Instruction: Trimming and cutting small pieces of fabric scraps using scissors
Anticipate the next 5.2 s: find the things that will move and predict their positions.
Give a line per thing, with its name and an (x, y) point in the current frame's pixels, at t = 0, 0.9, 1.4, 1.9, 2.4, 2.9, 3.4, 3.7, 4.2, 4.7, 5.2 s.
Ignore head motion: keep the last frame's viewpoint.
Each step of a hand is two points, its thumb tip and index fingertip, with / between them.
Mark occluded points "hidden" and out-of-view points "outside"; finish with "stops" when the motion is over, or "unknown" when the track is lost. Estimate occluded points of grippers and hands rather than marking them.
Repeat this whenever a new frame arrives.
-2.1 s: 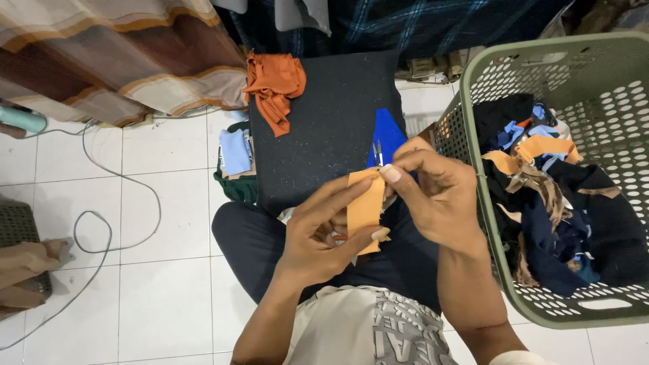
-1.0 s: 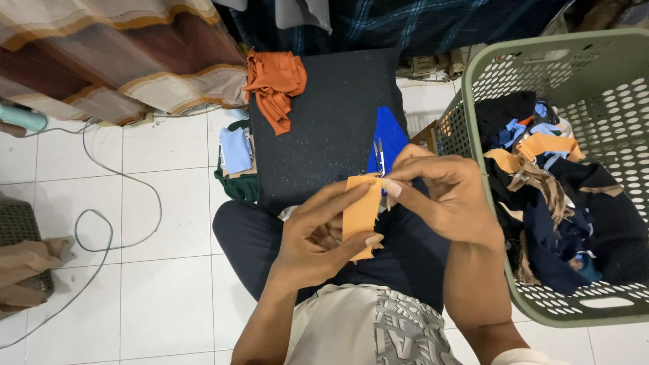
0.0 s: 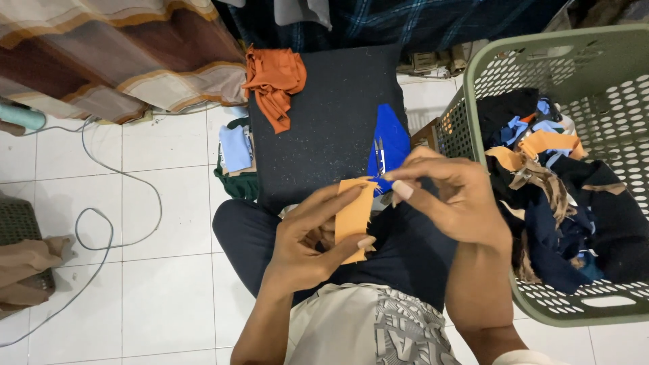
light orange fabric strip: (354, 217) (364, 225) (352, 229) (345, 229) (351, 232) (356, 234) (350, 232) (352, 234) (343, 232) (348, 233) (351, 234)
left hand: (368, 240)/(356, 186) (375, 248)/(371, 197) (363, 252)/(354, 201) (356, 252)/(347, 201) (363, 255)/(355, 203) (367, 256)/(361, 205) (360, 255)/(352, 201) (360, 256)/(356, 204) (356, 250)/(347, 205) (360, 251)/(357, 205) (363, 253)/(359, 211)
right hand: (393, 186)/(383, 180) (389, 196)/(387, 202) (384, 197)/(375, 193) (393, 192)/(386, 196) (378, 200)/(371, 207) (384, 202)/(376, 205) (374, 203)/(365, 201) (380, 204)/(372, 205) (389, 201)/(380, 188) (383, 198)/(380, 198) (398, 183)/(399, 179)

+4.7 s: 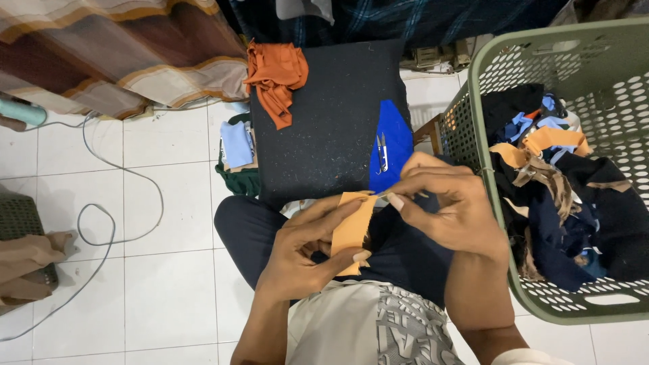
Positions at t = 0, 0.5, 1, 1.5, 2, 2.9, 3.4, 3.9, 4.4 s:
light orange fabric strip: (351, 231) (353, 232) (354, 233) (347, 228) (339, 216) (346, 215) (352, 219) (356, 221) (356, 222)
left hand: (363, 250)/(360, 203) (366, 252)/(362, 209) (365, 252)/(362, 206) (360, 248)/(352, 201) (356, 233)/(336, 192) (355, 232)/(338, 189) (365, 238)/(346, 193) (369, 240)/(352, 192) (365, 243)/(352, 196)
right hand: (386, 196)/(384, 196) (401, 181)/(403, 176) (380, 198)/(380, 200) (384, 217)/(387, 218) (383, 222)/(377, 197) (362, 211)/(357, 213) (364, 200)/(357, 197) (371, 196)/(365, 195) (371, 194)/(362, 191)

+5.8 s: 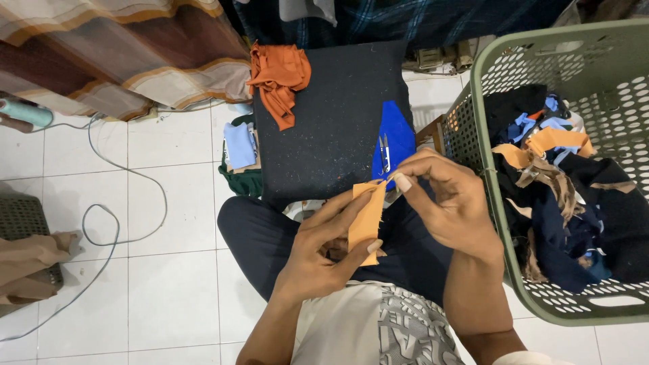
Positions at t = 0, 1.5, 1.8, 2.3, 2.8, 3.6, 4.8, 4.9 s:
light orange fabric strip: (365, 221) (354, 224) (356, 225) (363, 225) (363, 224) (353, 228) (345, 219) (346, 219)
left hand: (374, 241)/(369, 196) (362, 242)/(356, 197) (367, 243)/(361, 194) (370, 246)/(366, 200) (371, 245)/(370, 200) (364, 247)/(357, 201) (358, 238)/(342, 191) (359, 238)/(342, 192)
right hand: (396, 179)/(393, 182) (412, 169)/(412, 173) (390, 200)/(386, 192) (390, 182)/(391, 195) (391, 179)/(396, 189) (380, 203)/(375, 189) (380, 201)/(369, 203) (378, 201)/(367, 205)

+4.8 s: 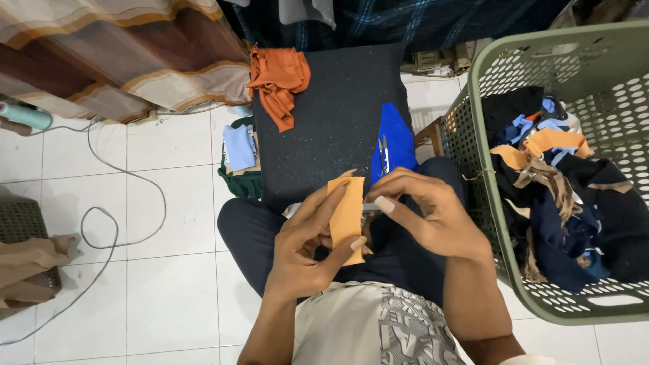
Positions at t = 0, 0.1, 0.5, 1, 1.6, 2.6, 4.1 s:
light orange fabric strip: (346, 219) (346, 218) (343, 211) (333, 188) (368, 205) (364, 194) (395, 174)
small metal thread snips: (383, 155) (383, 155) (383, 155) (381, 152) (386, 154) (381, 158) (421, 179)
left hand: (359, 238)/(342, 191) (360, 238)/(342, 192) (356, 231)/(338, 191) (336, 205)/(333, 182) (376, 225)/(355, 191) (371, 203)/(344, 177) (400, 189)/(383, 157)
right hand: (380, 201)/(369, 203) (378, 200)/(367, 204) (397, 131)/(405, 126) (380, 158)/(388, 159) (385, 160)/(391, 156) (385, 160)/(388, 161) (437, 189)/(429, 237)

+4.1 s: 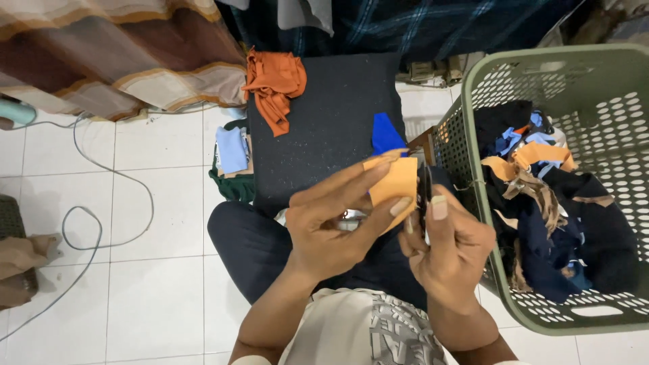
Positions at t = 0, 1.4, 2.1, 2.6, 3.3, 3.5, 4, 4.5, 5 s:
light orange fabric strip: (396, 186) (402, 169) (399, 169) (395, 173) stops
small metal thread snips: (425, 195) (447, 181) (441, 179) (438, 185) (432, 183) stops
left hand: (400, 200)/(384, 168) (408, 189)/(390, 155) (403, 187)/(383, 156) (401, 192)/(381, 158) (397, 187)/(380, 157) (401, 189)/(381, 158) (402, 187)/(383, 155) (401, 185)/(379, 155) (396, 187)/(378, 157)
right hand: (436, 202)/(426, 248) (435, 184)/(422, 234) (431, 185)/(420, 231) (432, 188)/(420, 235) (428, 190)/(413, 236) (430, 187)/(416, 234) (429, 188)/(413, 230) (426, 189)/(406, 221) (429, 190)/(415, 234)

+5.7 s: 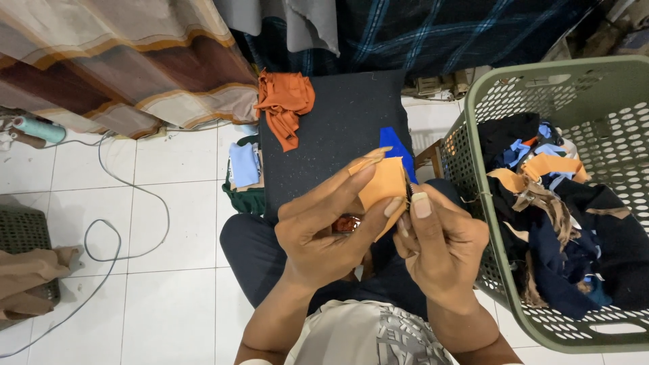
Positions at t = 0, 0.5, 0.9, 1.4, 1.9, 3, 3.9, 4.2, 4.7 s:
right hand: (421, 203)/(409, 241) (420, 204)/(403, 232) (421, 205)/(393, 213) (418, 204)/(398, 228) (418, 202)/(405, 235) (421, 202)/(413, 250) (425, 200)/(414, 249) (423, 198)/(410, 244) (426, 198)/(414, 249)

